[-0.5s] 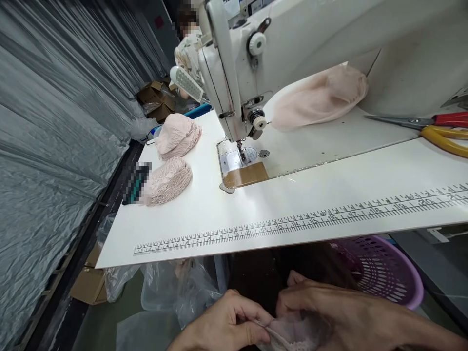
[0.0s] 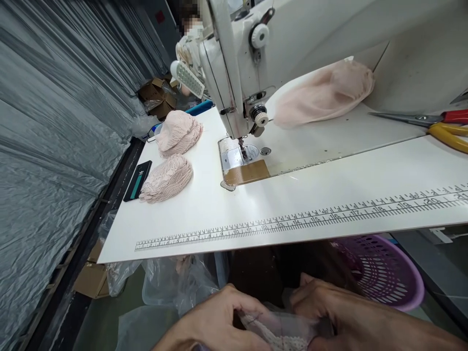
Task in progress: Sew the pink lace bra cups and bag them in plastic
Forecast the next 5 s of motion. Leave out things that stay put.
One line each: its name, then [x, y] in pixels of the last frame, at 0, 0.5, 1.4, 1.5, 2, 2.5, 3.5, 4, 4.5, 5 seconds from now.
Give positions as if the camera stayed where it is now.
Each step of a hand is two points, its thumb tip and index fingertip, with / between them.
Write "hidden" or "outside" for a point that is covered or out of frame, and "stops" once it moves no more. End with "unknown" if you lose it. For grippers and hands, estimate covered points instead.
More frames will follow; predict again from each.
pink lace piece with translucent covering: [282, 331] [299, 335] [294, 334] [291, 336] [291, 332] [290, 335] [292, 337] [292, 335] [297, 340] [287, 342]
left hand: outside/[283, 334] outside/[286, 341] [278, 350]/[278, 338] [280, 350]/[280, 339] [292, 350]/[290, 334] outside/[281, 340] outside/[296, 337] outside/[291, 342] outside/[297, 346] [279, 344]/[284, 334]
right hand: outside outside/[319, 348] outside/[315, 350] outside outside outside outside unknown

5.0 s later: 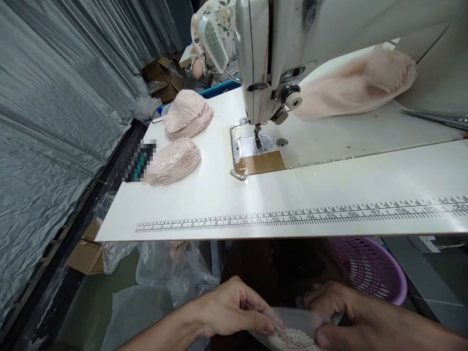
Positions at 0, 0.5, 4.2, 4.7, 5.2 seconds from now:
pink lace piece with translucent covering: [291, 331] [296, 328] [304, 284] [308, 289] [312, 292]
left hand: [285, 333]/[286, 323] [282, 318]/[282, 314] [320, 282]/[293, 279] [326, 289]/[302, 287] [338, 296]/[308, 303]
right hand: [311, 338]/outside [303, 323]/[323, 336] unknown

